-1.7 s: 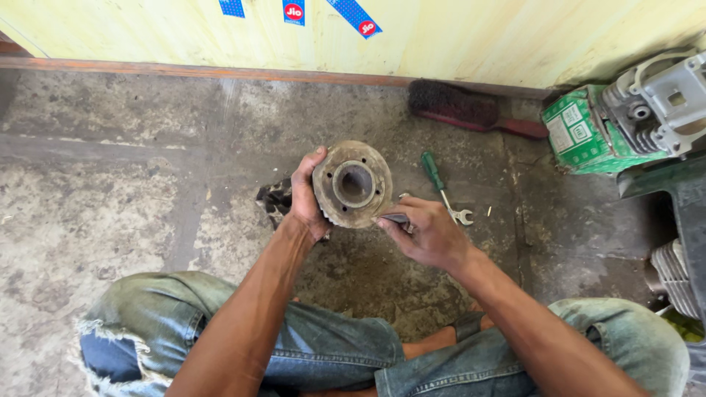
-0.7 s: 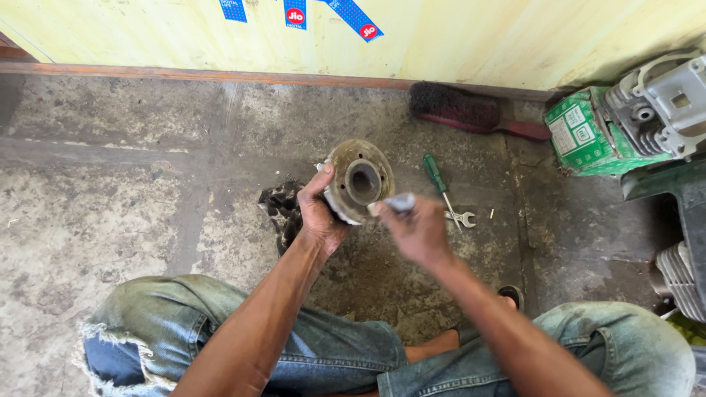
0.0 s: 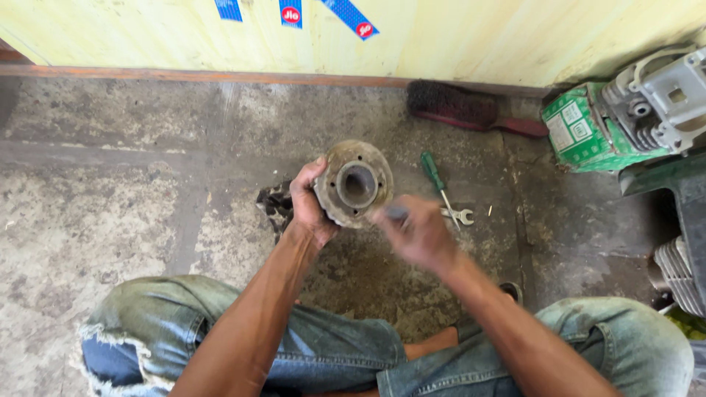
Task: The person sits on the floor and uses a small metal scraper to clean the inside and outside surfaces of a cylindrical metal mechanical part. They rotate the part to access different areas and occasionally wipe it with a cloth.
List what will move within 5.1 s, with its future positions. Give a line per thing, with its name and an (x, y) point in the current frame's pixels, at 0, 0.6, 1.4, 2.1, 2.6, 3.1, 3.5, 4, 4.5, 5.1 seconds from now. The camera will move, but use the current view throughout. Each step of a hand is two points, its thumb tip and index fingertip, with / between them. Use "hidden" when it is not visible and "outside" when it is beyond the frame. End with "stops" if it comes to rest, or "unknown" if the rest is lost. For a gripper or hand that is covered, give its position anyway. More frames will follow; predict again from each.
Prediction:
finned metal engine cylinder: (353, 184) (350, 177) (344, 172) (343, 172) (346, 172) (346, 174) (371, 202) (375, 210) (377, 209) (370, 210)
small flat metal scraper: (393, 213) (388, 217) (387, 204) (384, 205) (380, 211) (384, 208) (422, 174) (415, 177) (416, 177) (396, 193)
left hand: (319, 156)/(351, 152) (311, 157)/(339, 147) (308, 160)/(336, 149) (320, 164)/(342, 149) (321, 163)/(337, 146) (315, 161)/(339, 149) (340, 161)/(377, 173) (356, 171)/(383, 183) stops
right hand: (381, 204)/(389, 207) (378, 210)/(383, 210) (373, 205)/(378, 211) (371, 207)/(372, 213) (368, 211)/(368, 216) (371, 207)/(372, 211) (406, 174)/(406, 179) (391, 181)/(391, 182) (393, 179)/(393, 178) (383, 184)/(383, 180)

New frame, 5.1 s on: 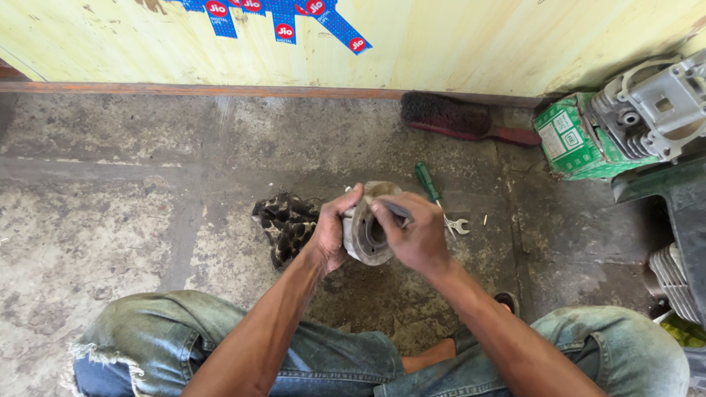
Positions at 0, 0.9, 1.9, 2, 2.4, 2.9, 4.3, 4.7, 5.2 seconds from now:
finned metal engine cylinder: (367, 224) (364, 229) (355, 238) (363, 237) (357, 244) (356, 236) (317, 187) (352, 204) (340, 205)
small flat metal scraper: (393, 207) (391, 218) (375, 240) (387, 214) (371, 238) (370, 239) (451, 289) stops
black and white patterned cloth: (286, 224) (286, 224) (286, 224) (286, 224) (286, 224) (286, 224) (312, 256) (420, 210) (379, 233)
left hand: (354, 184)/(381, 198) (353, 183)/(385, 197) (360, 185)/(376, 207) (364, 185)/(379, 217) (364, 192)/(382, 209) (359, 186)/(382, 204) (287, 157)/(316, 157) (320, 180)/(354, 177) (299, 176)/(339, 178)
right hand: (380, 199)/(380, 194) (369, 224)/(371, 220) (364, 234)/(366, 229) (375, 217)/(378, 212) (365, 231)/(367, 226) (364, 231)/(365, 225) (315, 261)/(320, 220) (426, 214)/(429, 200) (391, 240)/(384, 231)

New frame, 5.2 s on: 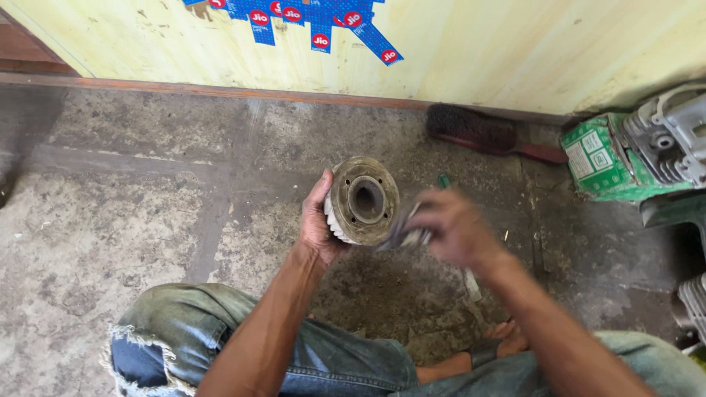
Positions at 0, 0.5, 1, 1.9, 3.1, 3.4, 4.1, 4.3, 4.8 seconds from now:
finned metal engine cylinder: (362, 201) (366, 203) (363, 200) (353, 199) (364, 210) (363, 212) (353, 196) (366, 220) (364, 206)
black and white patterned cloth: (408, 227) (421, 208) (411, 195) (397, 186) (403, 172) (388, 209) (422, 193) (392, 189) (408, 149)
left hand: (325, 169)/(362, 174) (342, 174)/(363, 170) (375, 195)/(363, 173) (341, 177)/(356, 169) (353, 184)/(372, 186) (364, 192)/(374, 185) (320, 167)/(348, 161) (351, 179)/(372, 176) (344, 182)/(367, 171)
right hand: (410, 238)/(404, 228) (430, 217)/(410, 211) (405, 202)/(405, 193) (405, 212)/(401, 191) (409, 227)/(402, 206) (386, 237)/(378, 226) (419, 214)/(404, 200) (398, 210)/(394, 180) (389, 190)/(400, 152)

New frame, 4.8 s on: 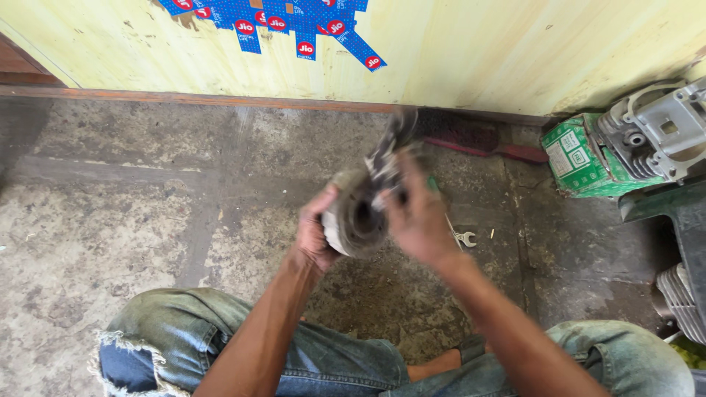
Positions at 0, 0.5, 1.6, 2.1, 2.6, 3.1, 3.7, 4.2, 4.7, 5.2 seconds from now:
finned metal engine cylinder: (354, 214) (347, 205) (349, 211) (352, 211) (354, 215) (354, 214) (362, 219) (369, 219) (384, 235) (386, 242)
small flat metal scraper: (461, 282) (461, 282) (462, 289) (459, 259) (456, 226) (476, 229) (441, 211) (439, 187) (421, 190) (416, 200)
black and white patterned cloth: (390, 158) (439, 169) (480, 220) stops
left hand: (333, 190)/(357, 180) (298, 176)/(342, 173) (313, 184)/(346, 182) (319, 185)/(351, 183) (322, 186)/(355, 184) (322, 186)/(354, 185) (313, 186)/(358, 186) (326, 185)/(366, 194) (354, 196)/(386, 205) (362, 199)/(383, 201)
right hand: (378, 198)/(388, 161) (458, 206)/(440, 195) (463, 275)/(471, 261) (462, 208)/(460, 207) (431, 224)/(434, 222) (468, 220)/(493, 227) (428, 196)/(434, 179) (430, 187)/(425, 190) (404, 191)/(410, 193) (400, 203)/(404, 204)

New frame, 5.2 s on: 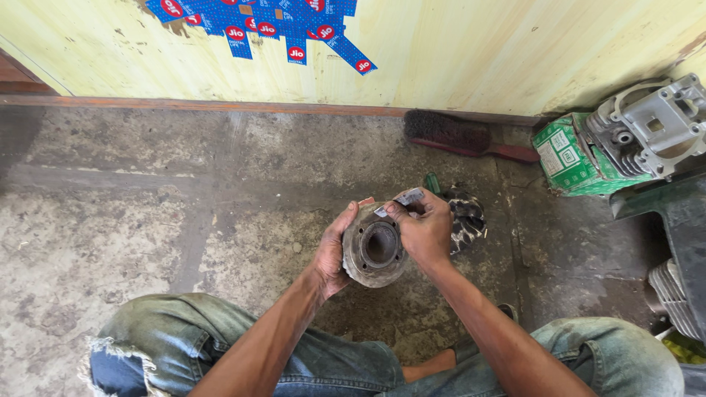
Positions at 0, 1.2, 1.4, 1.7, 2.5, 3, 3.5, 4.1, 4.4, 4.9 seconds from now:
finned metal engine cylinder: (375, 245) (377, 245) (378, 239) (379, 243) (372, 247) (373, 246) (373, 248) (355, 250) (351, 250) (358, 250)
small flat metal scraper: (400, 202) (397, 207) (412, 199) (409, 203) (391, 214) (396, 206) (391, 210) (372, 251) (372, 252) (382, 238)
right hand: (389, 206)/(393, 207) (383, 210)/(388, 211) (401, 201)/(403, 201) (398, 203)/(400, 204) (374, 223)/(378, 222) (382, 208)/(381, 205) (374, 217)/(374, 213) (350, 242)/(351, 245) (354, 245)/(351, 247) (363, 225)/(360, 231)

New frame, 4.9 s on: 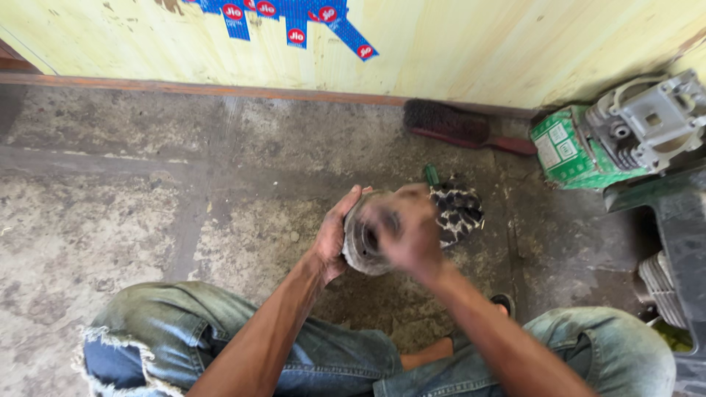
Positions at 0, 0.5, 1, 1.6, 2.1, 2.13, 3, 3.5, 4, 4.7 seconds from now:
finned metal engine cylinder: (363, 234) (367, 232) (372, 227) (362, 229) (361, 232) (366, 233) (358, 235) (364, 234) (360, 207) (375, 227)
small flat metal scraper: (388, 221) (392, 207) (397, 198) (378, 227) (380, 230) (389, 218) (377, 235) (387, 219) (419, 195) (407, 190)
left hand: (355, 186)/(379, 193) (355, 183)/(383, 189) (355, 184)/(377, 188) (359, 185)/(385, 194) (360, 187)/(385, 200) (359, 187)/(384, 200) (357, 186)/(378, 189) (357, 187)/(385, 199) (315, 174)/(362, 179) (346, 183)/(379, 186)
right hand: (370, 208)/(366, 214) (376, 201)/(380, 198) (378, 196)/(383, 192) (362, 229)/(365, 222) (362, 227)/(366, 224) (367, 220)/(371, 216) (358, 233)/(361, 230) (368, 214)/(372, 211) (402, 198)/(405, 195) (392, 198)/(402, 185)

